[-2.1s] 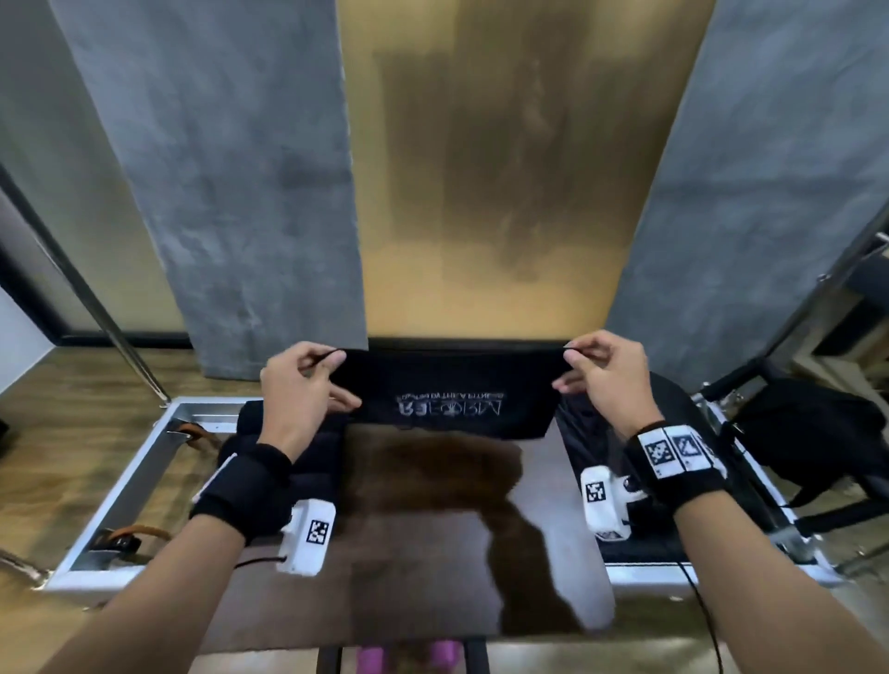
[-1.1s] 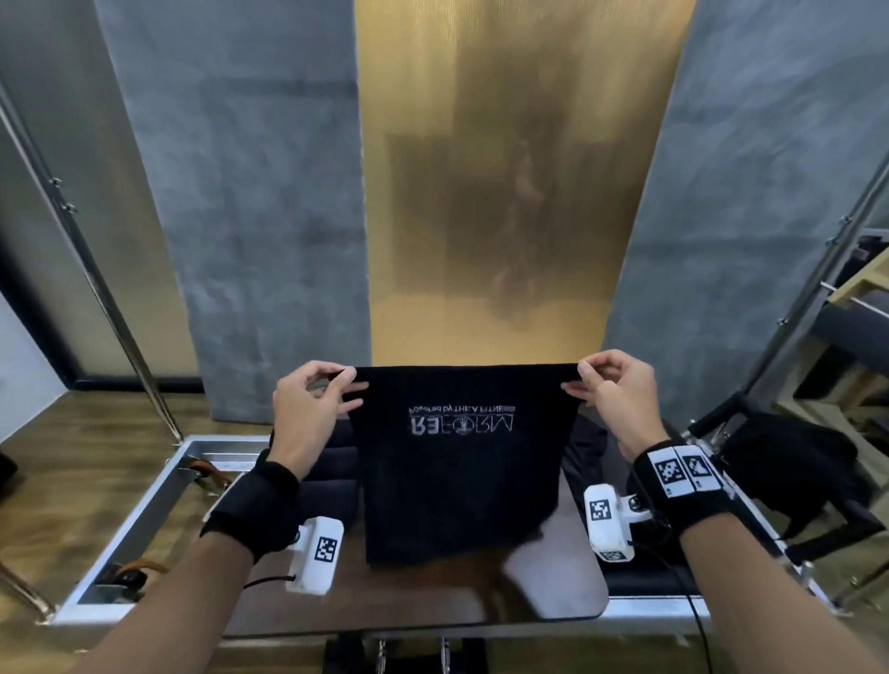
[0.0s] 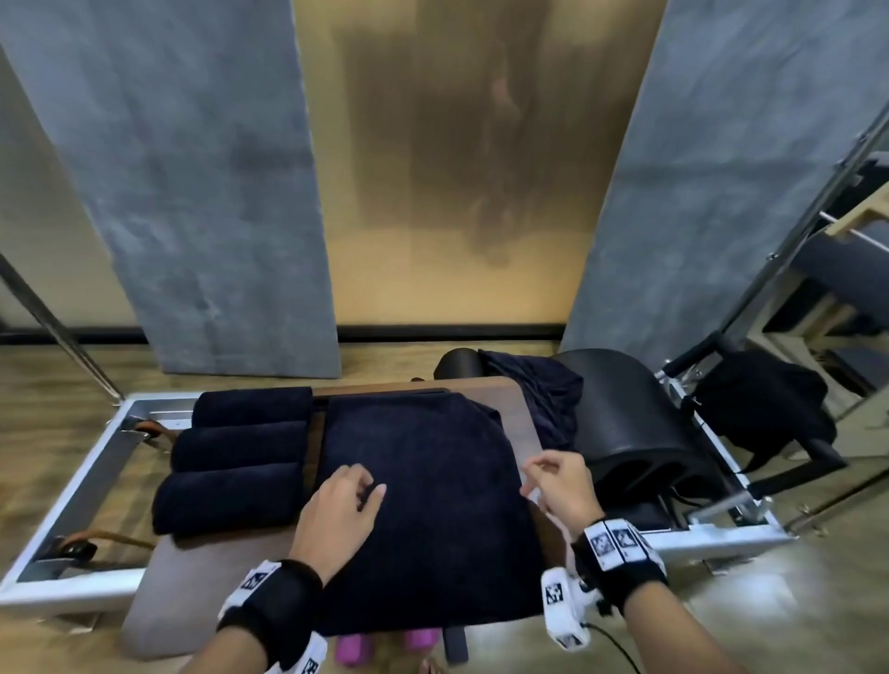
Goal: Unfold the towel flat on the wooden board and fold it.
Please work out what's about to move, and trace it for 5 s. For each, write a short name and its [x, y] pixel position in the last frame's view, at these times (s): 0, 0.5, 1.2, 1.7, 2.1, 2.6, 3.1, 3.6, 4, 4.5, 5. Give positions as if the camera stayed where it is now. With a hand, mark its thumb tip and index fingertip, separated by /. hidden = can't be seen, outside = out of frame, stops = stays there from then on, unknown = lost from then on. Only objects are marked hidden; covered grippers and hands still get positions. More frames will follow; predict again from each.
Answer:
dark navy towel with white logo: [424, 507] [420, 506] [428, 504] [416, 506] [413, 511] [417, 487] [428, 455] [428, 449] [419, 468] [413, 501] [415, 512]
left hand: [388, 481]/[376, 483] [418, 492]/[403, 423] [418, 490]/[401, 422] [393, 562]/[375, 555] [339, 646]/[342, 607] [340, 509]/[332, 510] [350, 404]/[350, 404] [429, 430]/[424, 438] [427, 481]/[415, 483] [396, 599]/[397, 567] [358, 622]/[367, 614]
right hand: [526, 463]/[523, 474] [489, 407]/[496, 419] [506, 401]/[508, 406] [486, 514]/[479, 503] [505, 628]/[473, 563] [511, 514]/[512, 508] [496, 407]/[497, 403] [487, 427]/[484, 423] [494, 481]/[486, 483] [443, 621]/[433, 595] [464, 635]/[446, 598]

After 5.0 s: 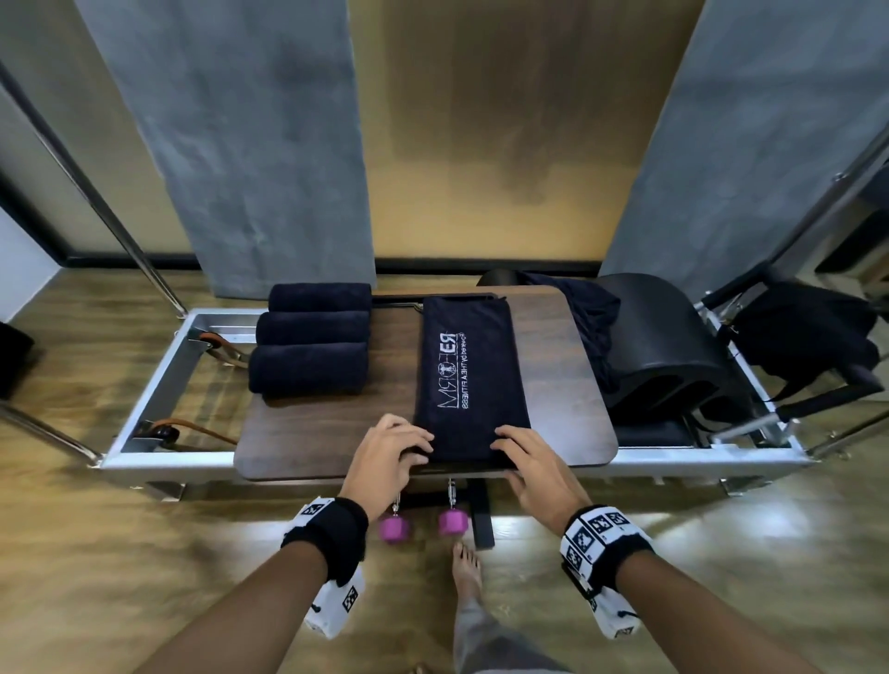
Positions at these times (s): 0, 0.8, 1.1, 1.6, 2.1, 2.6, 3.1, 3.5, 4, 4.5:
dark navy towel with white logo: [469, 378] [465, 370] [468, 370] [467, 367] [468, 367] [469, 361] [474, 352] [473, 350] [476, 330] [474, 322]
left hand: [422, 458]/[430, 452] [447, 445]/[434, 429] [433, 425]/[431, 430] [434, 403]/[424, 429] [460, 418]/[448, 406] [444, 375]/[448, 383] [455, 374]/[450, 363] [453, 344]/[448, 346] [442, 322]/[439, 317] [441, 297]/[424, 315]
right hand: [509, 476]/[494, 448] [502, 442]/[486, 434] [514, 437]/[487, 417] [491, 445]/[493, 428] [510, 414]/[487, 396] [481, 402]/[479, 389] [489, 369]/[482, 355] [486, 365]/[485, 356] [490, 329]/[490, 318] [498, 301]/[506, 312]

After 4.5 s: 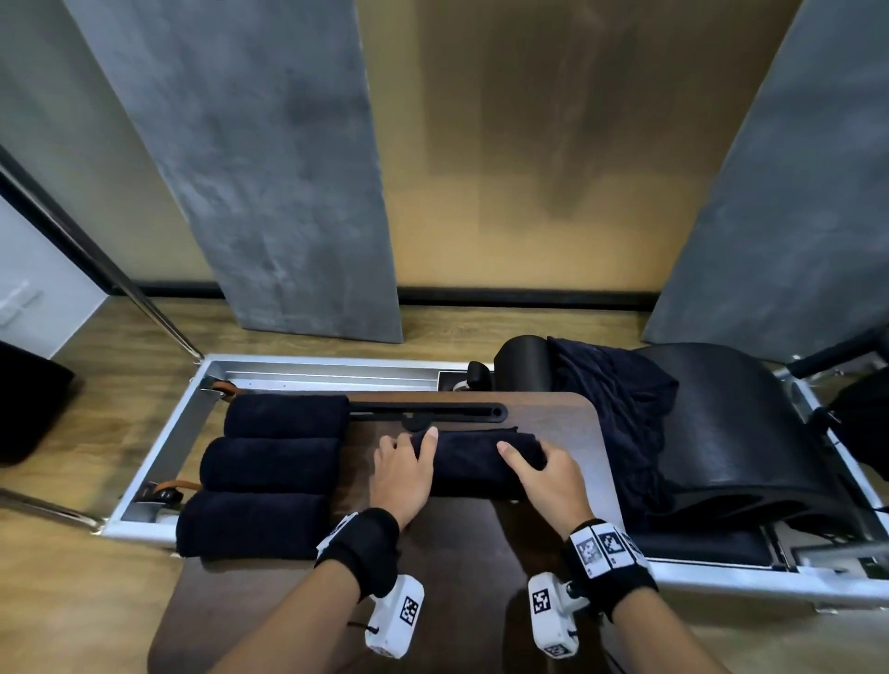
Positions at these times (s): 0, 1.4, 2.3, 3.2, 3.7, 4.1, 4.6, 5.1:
dark navy towel with white logo: [472, 463] [312, 423] [316, 427] [297, 419] stops
left hand: [429, 430]/[413, 440] [220, 387]/[223, 399] [216, 410]/[217, 396] [581, 557]/[575, 560] [750, 572]/[737, 574] [726, 464]/[732, 471] [679, 410]/[667, 411] [638, 400]/[622, 403]
right hand: [502, 445]/[517, 446] [303, 399]/[327, 396] [302, 416]/[331, 408] [605, 574]/[591, 577] [780, 587]/[759, 588] [783, 497]/[773, 505] [700, 424]/[691, 427] [635, 409]/[636, 396]

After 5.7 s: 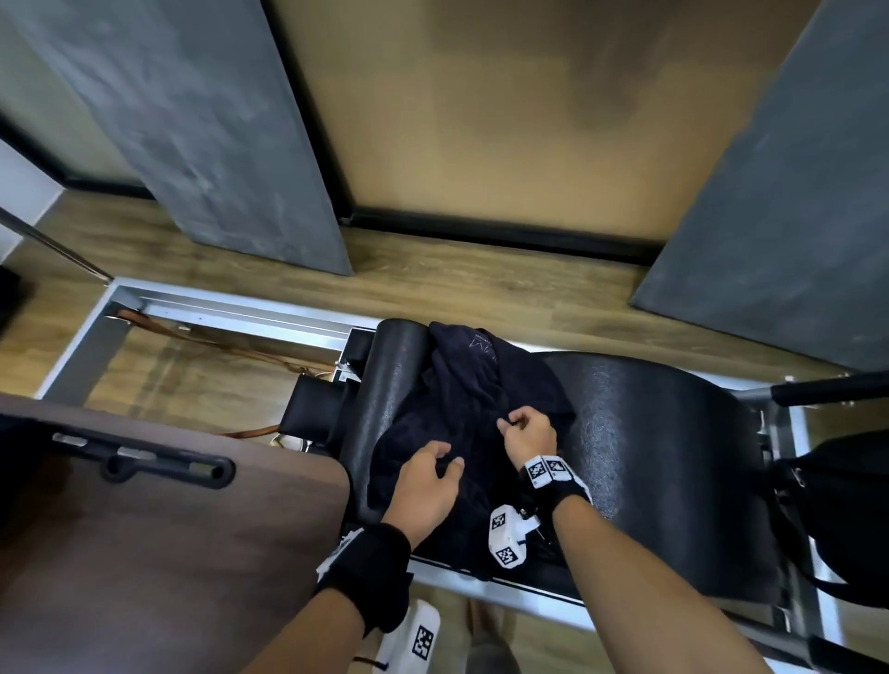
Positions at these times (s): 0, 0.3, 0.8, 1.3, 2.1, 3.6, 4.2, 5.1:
dark navy towel with white logo: [465, 417] [473, 432] [532, 532] hidden hidden hidden outside [168, 606]
left hand: [459, 456]/[451, 443] [480, 434]/[467, 407] [548, 583]/[524, 417] outside unknown
right hand: [504, 422]/[510, 424] [543, 379]/[554, 380] [647, 530]/[675, 514] unknown

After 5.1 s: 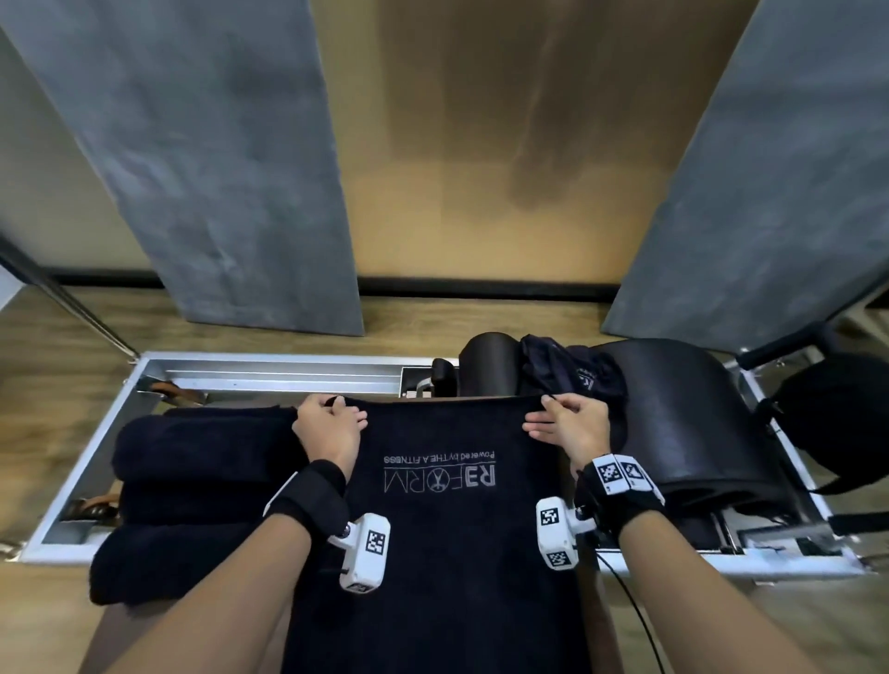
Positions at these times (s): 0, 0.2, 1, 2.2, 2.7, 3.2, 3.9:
dark navy towel with white logo: [442, 535] [441, 530] [439, 579] [440, 564] [443, 551] [434, 560] [434, 547]
left hand: [337, 409]/[340, 402] [346, 421]/[339, 391] outside [355, 591]/[335, 583] [330, 606]/[309, 571] outside [295, 609]/[285, 616]
right hand: [545, 402]/[541, 407] [543, 408]/[548, 386] outside [525, 580]/[543, 576] [543, 604]/[550, 557] outside [583, 608]/[574, 605]

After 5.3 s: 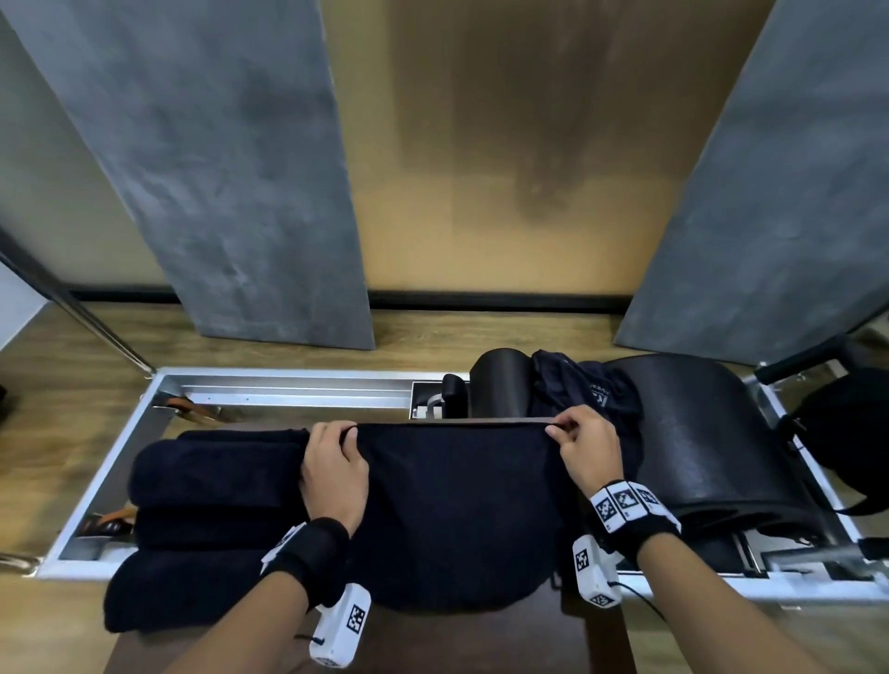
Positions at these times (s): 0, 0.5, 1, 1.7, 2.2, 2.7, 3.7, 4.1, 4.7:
dark navy towel with white logo: [458, 511] [444, 505] outside outside outside outside [436, 644] [448, 605] [448, 601]
left hand: [347, 432]/[353, 430] [255, 451]/[263, 451] [1, 522]/outside [9, 575]/[24, 592] [41, 665]/outside [163, 514]/[182, 521] [380, 598]/[368, 619] [483, 577]/[473, 489] [473, 590]/[478, 481]
right hand: [550, 431]/[554, 430] [647, 441]/[647, 450] outside outside outside [742, 545]/[719, 553] [587, 612]/[584, 629] [557, 504]/[547, 488] [559, 471]/[559, 476]

